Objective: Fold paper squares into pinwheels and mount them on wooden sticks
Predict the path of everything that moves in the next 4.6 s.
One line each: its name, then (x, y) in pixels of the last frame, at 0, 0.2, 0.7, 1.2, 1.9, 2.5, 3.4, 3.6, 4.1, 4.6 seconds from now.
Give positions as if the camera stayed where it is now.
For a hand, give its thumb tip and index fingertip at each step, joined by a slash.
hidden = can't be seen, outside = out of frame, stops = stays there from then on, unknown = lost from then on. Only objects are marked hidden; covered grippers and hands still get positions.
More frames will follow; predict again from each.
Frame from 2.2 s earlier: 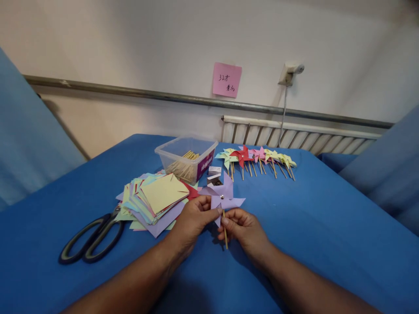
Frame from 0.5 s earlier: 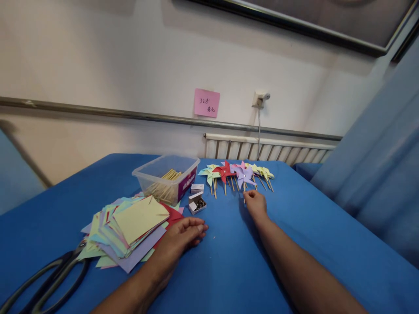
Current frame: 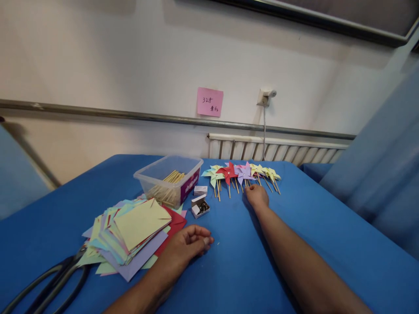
left hand: (213, 237)/(210, 237) (213, 238)/(210, 238) (215, 243)/(212, 241) (216, 252)/(214, 247) (163, 233)/(162, 220) (157, 221)/(153, 232) (161, 226)/(157, 229) (164, 225)/(158, 220) (165, 224)/(160, 216) (169, 222)/(159, 216)
right hand: (247, 187)/(247, 192) (247, 188)/(246, 192) (246, 189)/(247, 194) (242, 193)/(242, 195) (203, 249)/(203, 248) (203, 263)/(200, 266) (202, 268)/(198, 272) stops

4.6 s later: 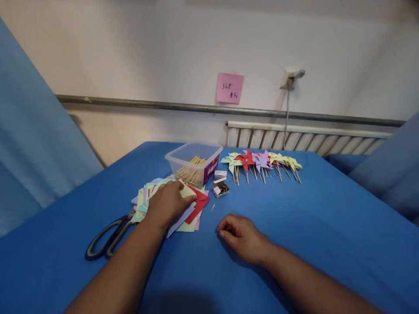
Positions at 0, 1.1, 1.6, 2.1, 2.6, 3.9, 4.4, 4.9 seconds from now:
pale yellow slit paper square: (180, 189) (180, 189) (180, 192) (182, 192) (182, 193) (183, 194) (185, 198) (187, 204)
left hand: (193, 195)/(185, 190) (177, 192)/(181, 194) (180, 192)/(175, 186) (180, 193)/(178, 185) (180, 193)/(181, 180) (177, 182)/(171, 187) (178, 187)/(176, 191) (181, 190)/(179, 198)

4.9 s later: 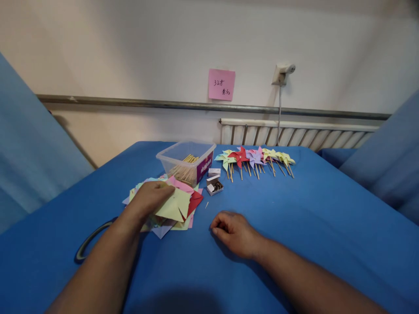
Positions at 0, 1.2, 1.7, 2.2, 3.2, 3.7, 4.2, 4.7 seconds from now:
pale yellow slit paper square: (173, 203) (220, 206) (218, 204) (222, 197) (213, 199) (207, 195) (212, 197) (215, 199)
left hand: (173, 189)/(172, 198) (219, 201)/(217, 207) (214, 195)/(215, 199) (222, 204)/(225, 197) (213, 196)/(215, 200) (211, 195)/(212, 187) (216, 199)/(218, 189) (214, 198)/(218, 192)
right hand: (216, 231)/(212, 232) (227, 198)/(222, 203) (226, 200)/(229, 209) (230, 197)/(227, 199) (220, 206)/(223, 220) (224, 205)/(224, 206) (220, 213)/(218, 213) (224, 208)/(224, 214)

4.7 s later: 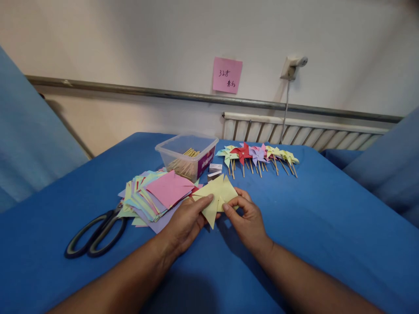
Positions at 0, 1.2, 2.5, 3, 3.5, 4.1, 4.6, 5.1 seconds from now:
pale yellow slit paper square: (216, 196) (217, 198) (226, 202) (219, 202) (210, 196) (218, 199) stops
left hand: (216, 196)/(220, 189) (223, 204)/(223, 204) (226, 207)/(227, 212) (221, 204)/(224, 208) (212, 199)/(215, 195) (223, 205)/(221, 211) stops
right hand: (225, 206)/(225, 212) (228, 202)/(234, 191) (229, 199)/(233, 196) (228, 200)/(230, 195) (220, 221)/(213, 212) (223, 205)/(228, 212) (222, 207)/(227, 214) (223, 209)/(227, 215)

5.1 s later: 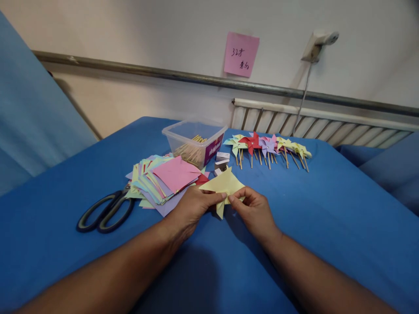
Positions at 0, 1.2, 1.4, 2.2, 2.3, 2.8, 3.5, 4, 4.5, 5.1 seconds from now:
pale yellow slit paper square: (224, 188) (229, 198) (228, 198) (227, 201) (227, 201) (227, 201) (229, 213) (236, 191) (230, 192) (218, 183)
left hand: (231, 196)/(226, 197) (229, 206)/(222, 214) (230, 203)/(223, 212) (229, 207)/(222, 217) (229, 207)/(222, 216) (230, 208)/(226, 216) (227, 221)/(224, 223) (235, 193)/(237, 193) (231, 193)/(233, 196) (217, 182)/(219, 180)
right hand: (229, 196)/(233, 203) (231, 195)/(231, 187) (242, 189)/(249, 175) (232, 202)/(232, 205) (233, 202)/(232, 202) (232, 201)/(232, 199) (226, 215)/(228, 200) (238, 186)/(245, 182) (236, 189)/(240, 181) (227, 210)/(219, 193)

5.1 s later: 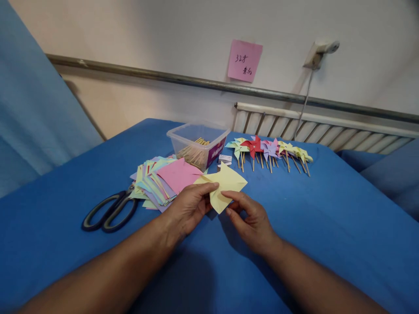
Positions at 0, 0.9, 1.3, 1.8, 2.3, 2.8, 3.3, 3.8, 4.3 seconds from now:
pale yellow slit paper square: (221, 186) (229, 192) (229, 192) (228, 189) (228, 189) (230, 192) (230, 192) (229, 193) (232, 210)
left hand: (220, 184)/(222, 182) (232, 194)/(231, 197) (232, 195)/(229, 197) (229, 192)/(230, 189) (230, 194)/(229, 191) (233, 196)/(229, 198) (233, 196)/(229, 197) (231, 195)/(228, 195) (233, 213)/(234, 214)
right hand: (230, 212)/(222, 195) (230, 197)/(237, 205) (231, 198)/(237, 205) (228, 205)/(232, 209) (229, 204)/(232, 209) (231, 197)/(236, 204) (231, 197)/(235, 204) (231, 198)/(236, 197) (231, 207)/(232, 194)

